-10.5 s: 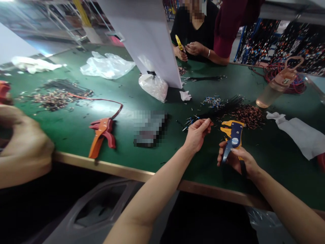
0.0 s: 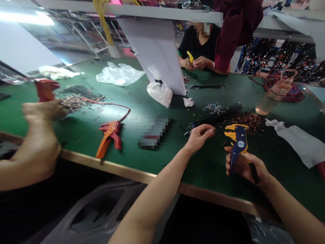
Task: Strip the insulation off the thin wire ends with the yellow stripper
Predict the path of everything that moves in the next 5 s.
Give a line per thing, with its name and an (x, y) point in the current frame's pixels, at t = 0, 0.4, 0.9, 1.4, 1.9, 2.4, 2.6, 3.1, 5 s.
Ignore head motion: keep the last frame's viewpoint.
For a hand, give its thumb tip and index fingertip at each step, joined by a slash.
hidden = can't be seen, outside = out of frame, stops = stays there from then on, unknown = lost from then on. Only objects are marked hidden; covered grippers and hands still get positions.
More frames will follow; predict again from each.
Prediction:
yellow and navy wire stripper: (240, 140) (236, 142) (231, 145) (233, 144) (244, 139) (240, 139) (238, 140) (235, 143) (217, 163)
thin black wire: (213, 130) (215, 132) (217, 133) (219, 134) (216, 132) (213, 131) (215, 132) (217, 134) (223, 140)
left hand: (216, 130)/(214, 131) (218, 132)/(217, 134) (221, 134)/(220, 135) (221, 135)/(221, 136) (218, 132)/(218, 134) (217, 130)/(216, 133) (219, 132)/(217, 135) (220, 134)/(219, 138) (224, 139)/(225, 140)
right hand: (242, 154)/(226, 149) (239, 157)/(223, 153) (233, 157)/(223, 156) (234, 157)/(227, 159) (240, 153)/(231, 148) (241, 153)/(229, 148) (242, 156)/(227, 151) (237, 157)/(224, 157) (233, 166)/(228, 154)

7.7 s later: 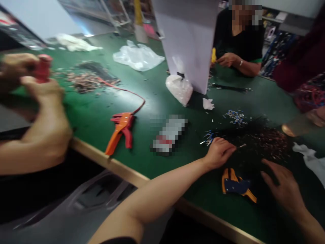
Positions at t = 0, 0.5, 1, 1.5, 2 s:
yellow and navy wire stripper: (237, 186) (237, 187) (290, 163) (279, 161) (276, 160)
left hand: (236, 149)/(236, 150) (235, 147)/(235, 150) (233, 146)/(235, 145) (234, 147)/(231, 144) (235, 148)/(232, 145)
right hand: (265, 173)/(263, 160) (249, 196)/(246, 176) (280, 180)/(267, 167) (270, 178)/(261, 163) (281, 176)/(259, 164)

